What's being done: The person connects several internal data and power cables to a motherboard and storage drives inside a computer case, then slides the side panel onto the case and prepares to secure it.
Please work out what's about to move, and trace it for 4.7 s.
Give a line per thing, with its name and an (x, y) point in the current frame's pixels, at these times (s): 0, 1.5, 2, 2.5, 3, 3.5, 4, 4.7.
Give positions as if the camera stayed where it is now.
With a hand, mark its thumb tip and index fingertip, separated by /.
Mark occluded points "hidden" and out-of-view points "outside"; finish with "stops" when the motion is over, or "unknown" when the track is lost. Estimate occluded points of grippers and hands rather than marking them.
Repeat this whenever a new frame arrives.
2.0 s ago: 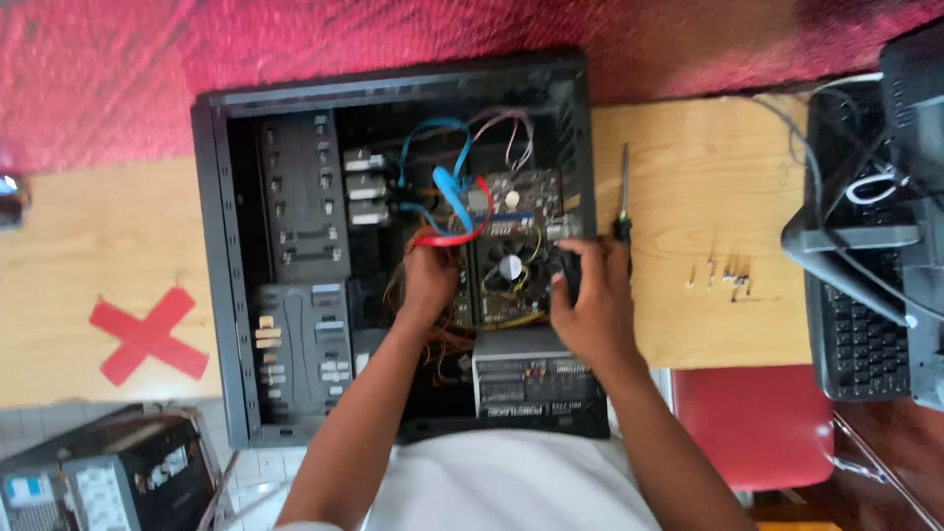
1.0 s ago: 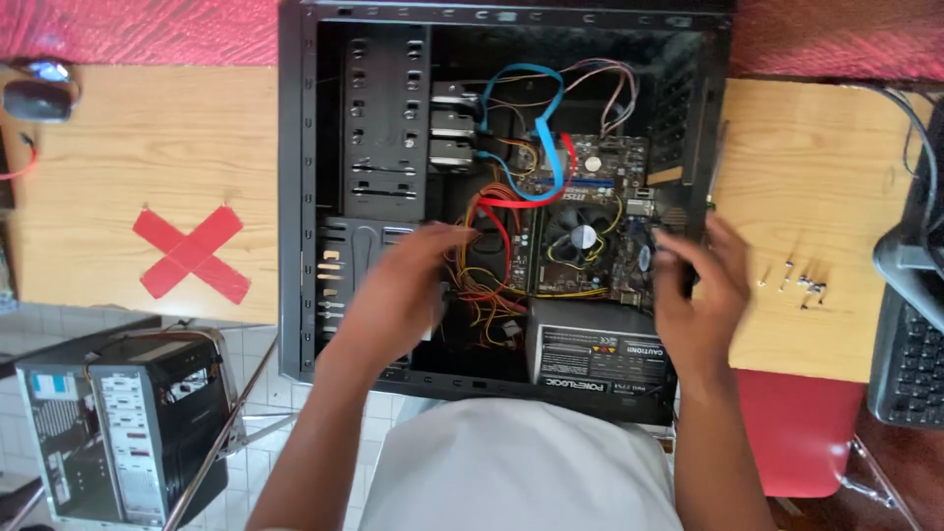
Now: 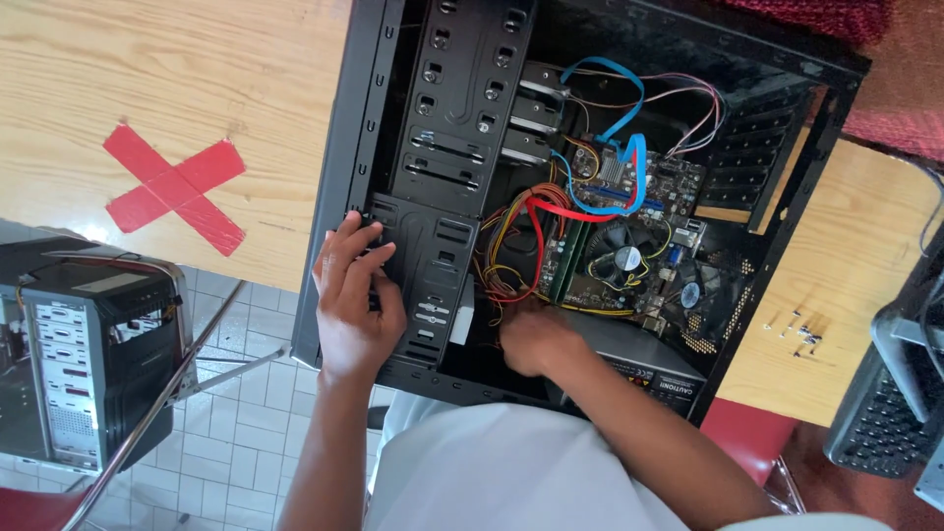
left hand: (372, 271)/(396, 253) (371, 268)/(396, 261) (363, 271)/(388, 265) (364, 266)/(389, 263) (366, 266)/(392, 265) (363, 272)/(388, 273) (369, 278)/(394, 280) (523, 225)/(522, 212)
right hand: (508, 350)/(514, 338) (487, 372)/(501, 365) (489, 266)/(474, 252) (485, 250)/(481, 257) (475, 365)/(473, 371) (460, 350)/(461, 350) (487, 376)/(510, 372) (706, 318)/(734, 275)

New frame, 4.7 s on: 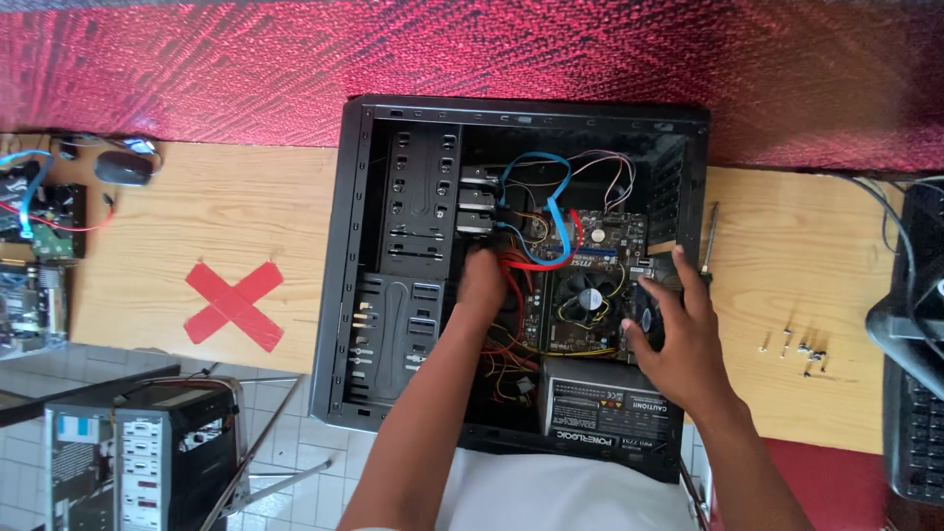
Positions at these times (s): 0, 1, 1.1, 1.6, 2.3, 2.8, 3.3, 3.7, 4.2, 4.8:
light blue SATA data cable: (562, 236) (562, 236) (562, 236) (562, 236) (545, 206) (545, 199) (543, 205) (558, 215) (563, 206) (575, 217)
red SATA data cable: (522, 265) (522, 265) (522, 265) (549, 295) (521, 290) stops
left hand: (496, 284)/(494, 273) (491, 268)/(487, 269) (491, 264)/(488, 269) (518, 319)/(522, 296) (526, 216)/(537, 196) (463, 201)/(480, 199) (495, 243)/(420, 183) (494, 244)/(422, 181) (493, 250)/(423, 188) (390, 226)/(360, 196)
right hand: (629, 319)/(640, 277) (551, 320)/(557, 316) (548, 327)/(551, 319) (585, 284)/(590, 283) (571, 204)/(567, 193) (564, 207)/(568, 178) (549, 215)/(548, 184) (523, 264)/(512, 232) (507, 243)/(504, 236) (514, 249)/(511, 242)

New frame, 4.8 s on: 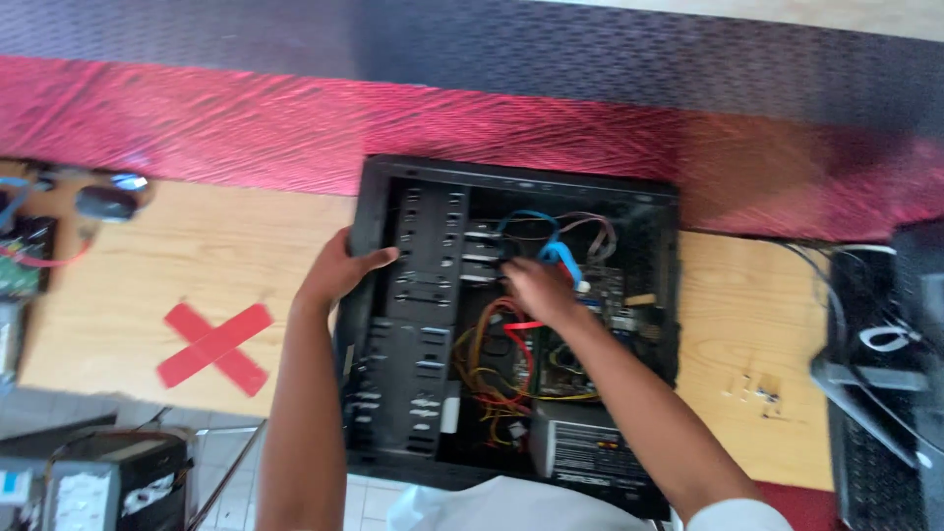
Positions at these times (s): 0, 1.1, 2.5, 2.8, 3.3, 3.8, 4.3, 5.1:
light blue SATA data cable: (562, 257) (567, 253) (606, 229) (619, 216) (623, 213) (613, 227) stops
left hand: (401, 256)/(368, 228) (386, 241)/(342, 216) (496, 265)/(468, 211) (497, 262)/(467, 212) (500, 264)/(468, 214) (542, 311)/(542, 308) (522, 313)/(523, 309) (527, 312)/(527, 307)
right hand: (508, 284)/(505, 277) (503, 276)/(503, 268) (543, 259)/(532, 247) (545, 260)/(552, 256) (549, 259)/(551, 257) (557, 263)/(558, 268) (547, 257)/(546, 257) (547, 264)/(546, 266)

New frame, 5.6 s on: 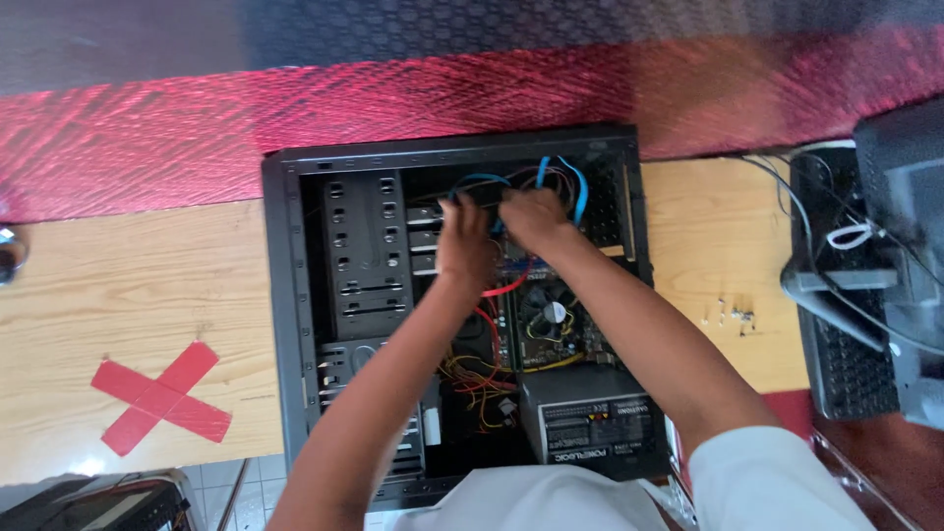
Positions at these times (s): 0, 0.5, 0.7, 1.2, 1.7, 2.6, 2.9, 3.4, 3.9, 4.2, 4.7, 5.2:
light blue SATA data cable: (575, 177) (564, 174) (566, 175) (560, 174) (556, 169) (565, 166) (602, 155) (754, 313) (691, 320) stops
left hand: (491, 256)/(480, 238) (473, 276)/(484, 244) (475, 271)/(489, 247) (490, 277)/(492, 246) (489, 272)/(485, 242) (486, 256)/(489, 241) (496, 247)/(492, 238) (481, 292)/(525, 263) (369, 386)/(394, 370) (376, 372)/(398, 359) (373, 377)/(392, 363) (374, 379)/(393, 367)
right hand: (498, 212)/(502, 209) (505, 215)/(501, 211) (502, 215)/(499, 211) (503, 214)/(497, 210) (496, 218)/(498, 220) (498, 219)/(497, 212) (509, 210)/(513, 197) (811, 253)/(824, 258) (707, 258)/(715, 241) (539, 247)/(535, 248) (511, 241)/(520, 253) (528, 246)/(533, 252)

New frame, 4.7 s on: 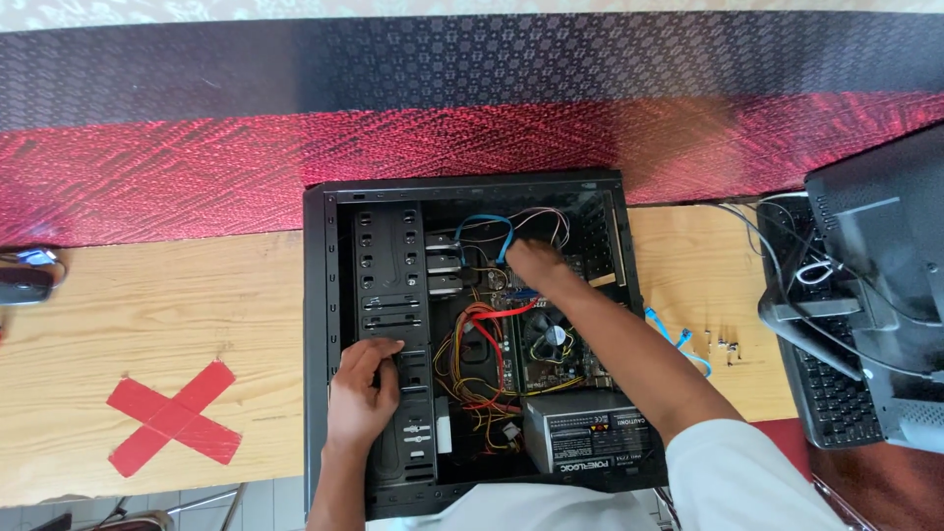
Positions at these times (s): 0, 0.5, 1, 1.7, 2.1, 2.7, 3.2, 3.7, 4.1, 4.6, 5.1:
red SATA data cable: (496, 313) (494, 316) (493, 312) (517, 304) (528, 304) (516, 360) (506, 359) (520, 360) (498, 347) (505, 420) (510, 361)
left hand: (383, 361)/(401, 348) (385, 362)/(403, 351) (449, 326)/(469, 314) (509, 286)/(504, 278) (515, 286)/(507, 281) (399, 367)/(414, 336) (451, 417)/(409, 347) (450, 421)/(410, 347) (452, 412)/(404, 357) (505, 418)/(516, 408) (413, 435)/(407, 409)
right hand: (508, 261)/(517, 272) (524, 267)/(528, 273) (525, 258)/(525, 268) (516, 244)/(518, 249) (522, 237)/(525, 238) (570, 337)/(552, 320) (465, 391)/(472, 399) (465, 392)/(482, 408) (512, 355)/(510, 359) (523, 443)/(506, 424) (596, 392)/(604, 367)

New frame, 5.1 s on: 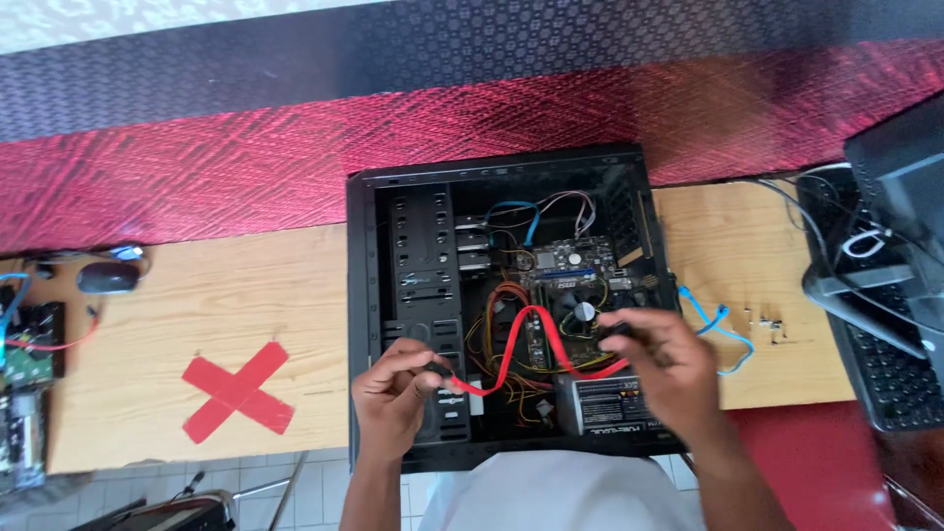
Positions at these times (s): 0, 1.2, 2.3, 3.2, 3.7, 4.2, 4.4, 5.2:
red SATA data cable: (528, 313) (499, 387) (538, 276) (518, 278) (517, 282) (519, 284) (519, 281) (504, 249)
left hand: (438, 381)/(432, 356) (481, 406)/(488, 373) (424, 243)/(415, 206) (449, 231)/(400, 195) stops
right hand: (614, 343)/(621, 320) (516, 394)/(506, 381) (525, 228)/(521, 228) (482, 240)/(482, 243) (477, 242)/(482, 248) (475, 238)/(479, 244) (479, 245)/(477, 246) (499, 197)/(489, 191)

